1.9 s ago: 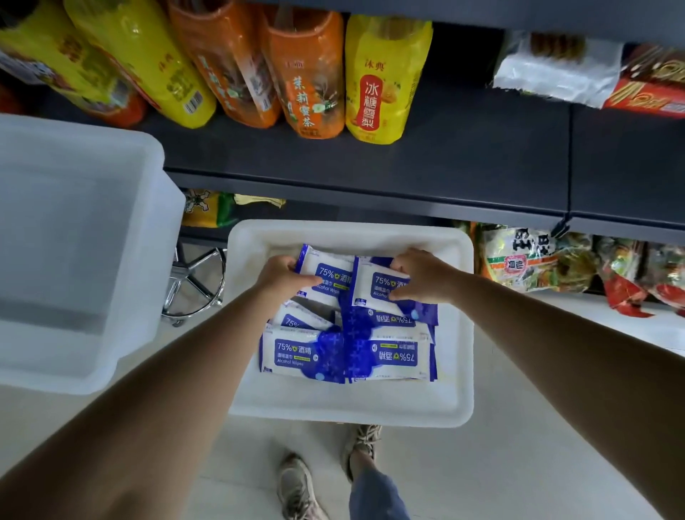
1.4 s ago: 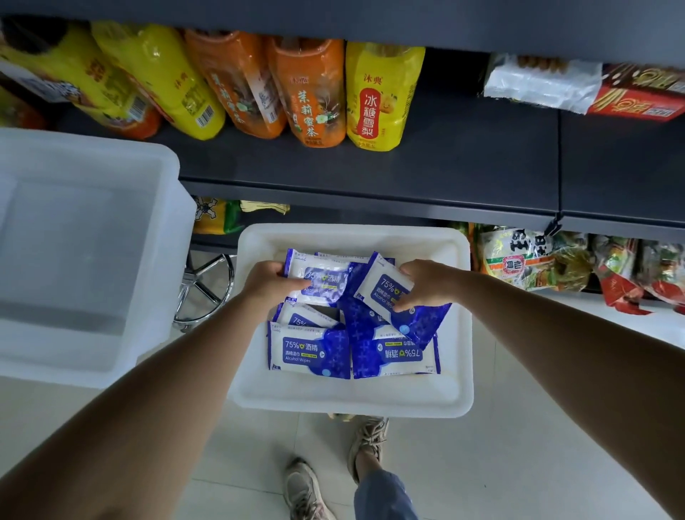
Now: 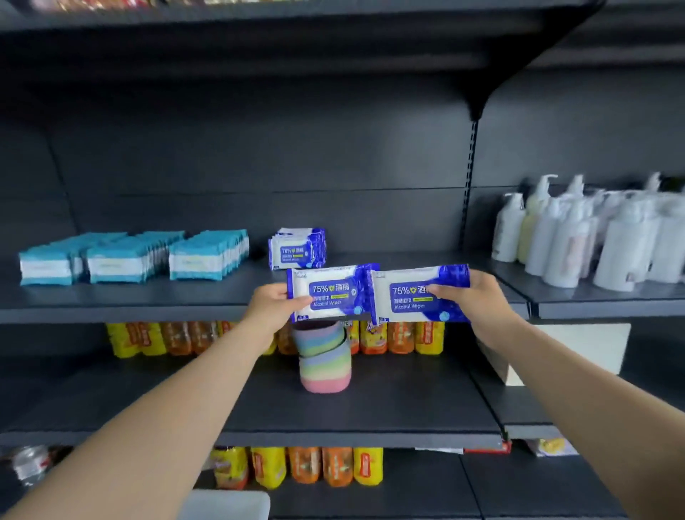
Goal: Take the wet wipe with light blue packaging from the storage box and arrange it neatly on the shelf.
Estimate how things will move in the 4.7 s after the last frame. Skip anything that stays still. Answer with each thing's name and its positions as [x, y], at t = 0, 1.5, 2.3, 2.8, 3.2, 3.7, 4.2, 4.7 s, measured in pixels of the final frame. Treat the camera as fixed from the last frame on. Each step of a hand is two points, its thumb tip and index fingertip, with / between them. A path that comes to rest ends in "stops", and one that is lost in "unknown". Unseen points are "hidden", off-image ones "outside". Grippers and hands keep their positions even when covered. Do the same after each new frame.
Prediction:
blue and white alcohol wipes pack: [333, 292] [367, 240] [366, 228] [367, 228] hidden hidden hidden hidden
blue and white alcohol wipes pack: [418, 294] [407, 246] [376, 241] [371, 242] stops
left hand: [311, 299]/[307, 288] [352, 243]/[353, 239] [358, 243]/[346, 233] [357, 245]/[347, 235] [359, 242]/[348, 228] [368, 269]/[358, 250] [347, 441]/[339, 410] outside
right hand: [425, 285]/[432, 279] [413, 239]/[413, 236] [383, 235]/[384, 233] [376, 238]/[393, 233] [392, 243]/[409, 228] [400, 271]/[407, 246] [411, 445]/[413, 406] outside

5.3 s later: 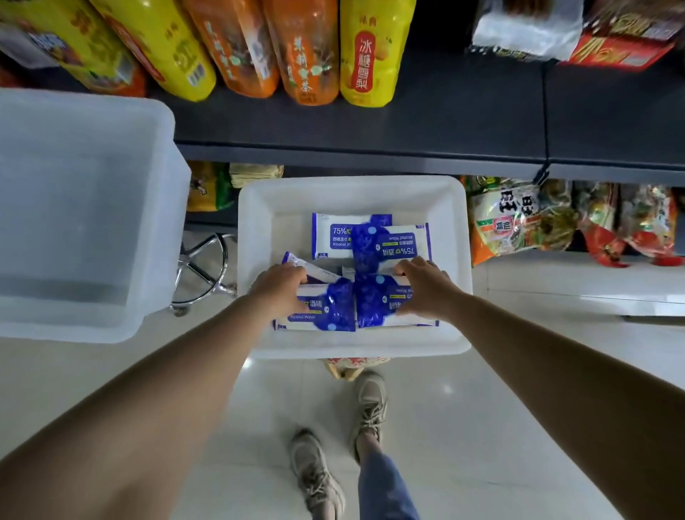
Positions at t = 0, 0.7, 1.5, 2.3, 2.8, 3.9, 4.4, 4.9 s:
right hand: [389, 309]/[392, 271] [398, 300]/[399, 283] unknown

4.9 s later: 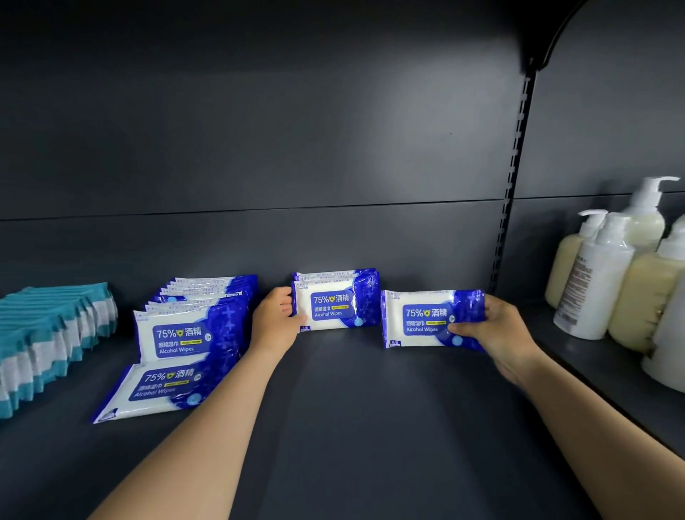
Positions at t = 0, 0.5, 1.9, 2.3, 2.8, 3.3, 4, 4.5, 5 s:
blue and white alcohol wipes pack: [432, 318] [347, 308] [340, 302] stops
blue and white alcohol wipes pack: [161, 387] [161, 387] [174, 385] [177, 363] [187, 340] [184, 341] stops
left hand: [303, 316]/[293, 291] [325, 330]/[311, 294] [140, 396]/[139, 367] [144, 376]/[129, 318] [146, 342]/[133, 301] [146, 351]/[116, 304] outside outside outside
right hand: [444, 330]/[449, 307] [365, 312]/[375, 294] [195, 380]/[237, 352] [211, 363]/[231, 325] [194, 349]/[232, 303] [204, 353]/[263, 303] outside unknown

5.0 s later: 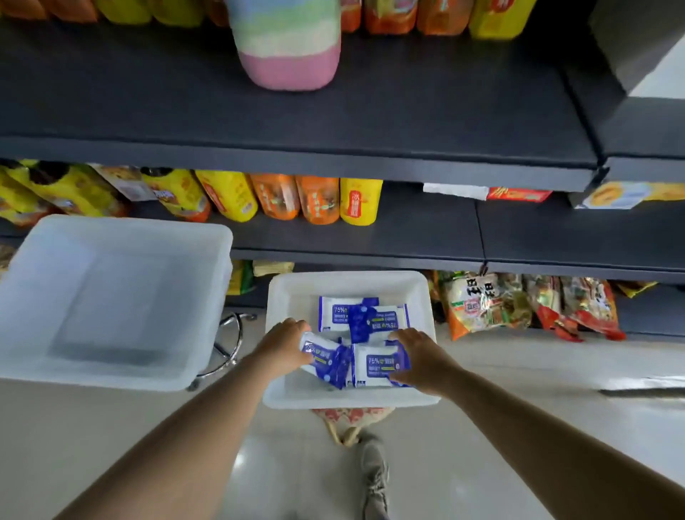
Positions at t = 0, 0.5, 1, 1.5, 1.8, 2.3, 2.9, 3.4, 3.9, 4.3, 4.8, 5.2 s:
blue and white alcohol wipes pack: [325, 358] [322, 363] [315, 346] [292, 283] [227, 122] hidden outside outside outside hidden hidden hidden
blue and white alcohol wipes pack: [381, 365] [383, 370] [384, 358] [398, 290] [519, 106] hidden outside outside outside outside outside outside
left hand: [313, 357]/[309, 330] [314, 359]/[313, 334] [304, 344]/[300, 338] [270, 285]/[268, 273] [187, 117]/[182, 86] unknown
right hand: [387, 373]/[388, 336] [382, 369]/[381, 347] [384, 353]/[386, 340] [409, 291]/[411, 273] [548, 51]/[595, 13] unknown

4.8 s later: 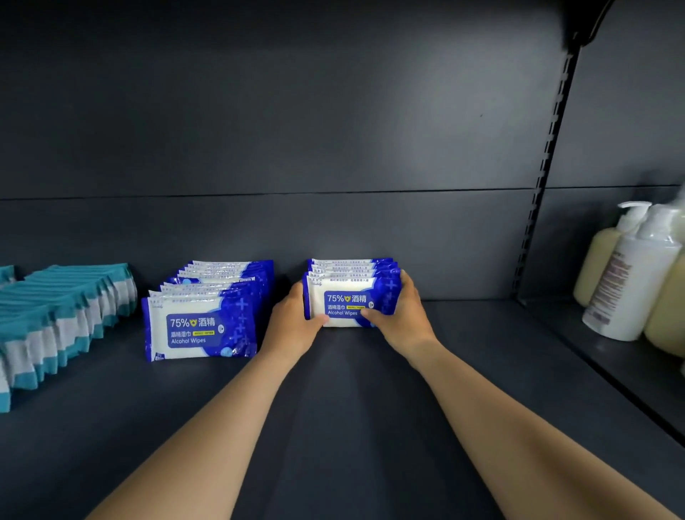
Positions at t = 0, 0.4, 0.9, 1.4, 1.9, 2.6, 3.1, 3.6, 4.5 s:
left hand: [325, 315]/[311, 286] [322, 334]/[288, 293] [292, 510]/[271, 413] outside outside outside outside outside outside
right hand: [362, 309]/[398, 268] [384, 324]/[422, 282] outside/[480, 382] unknown

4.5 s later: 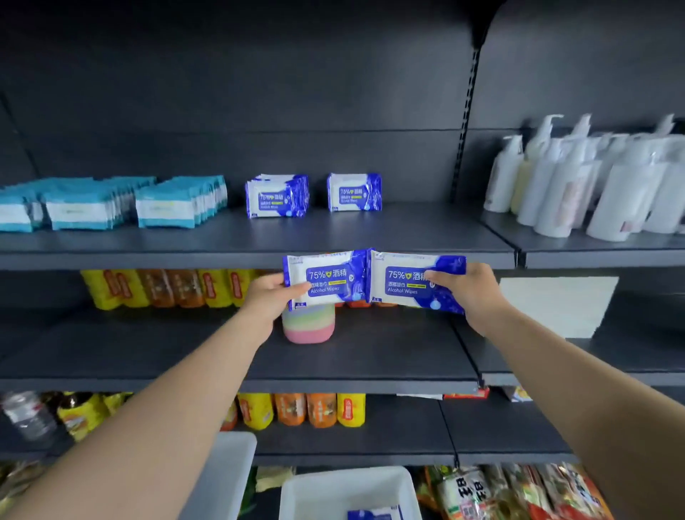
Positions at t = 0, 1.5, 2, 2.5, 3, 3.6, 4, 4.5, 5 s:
blue and white alcohol wipes pack: [327, 279] [353, 195] [345, 194] hidden hidden hidden hidden hidden hidden
blue and white alcohol wipes pack: [417, 282] [404, 199] [377, 194] [354, 197] [354, 195] [355, 192] [355, 192] hidden hidden
left hand: [307, 294]/[304, 284] [339, 196]/[332, 190] [337, 199]/[321, 184] [344, 207]/[332, 185] [344, 205]/[327, 186] [337, 224]/[326, 198] [329, 324]/[323, 301] [334, 503]/[322, 483] outside
right hand: [422, 275]/[432, 272] [410, 196]/[412, 193] [387, 195]/[387, 189] [356, 203]/[380, 177] [364, 202]/[390, 181] [388, 222]/[403, 189] [384, 340]/[394, 298] [388, 476]/[387, 441] outside/[369, 505]

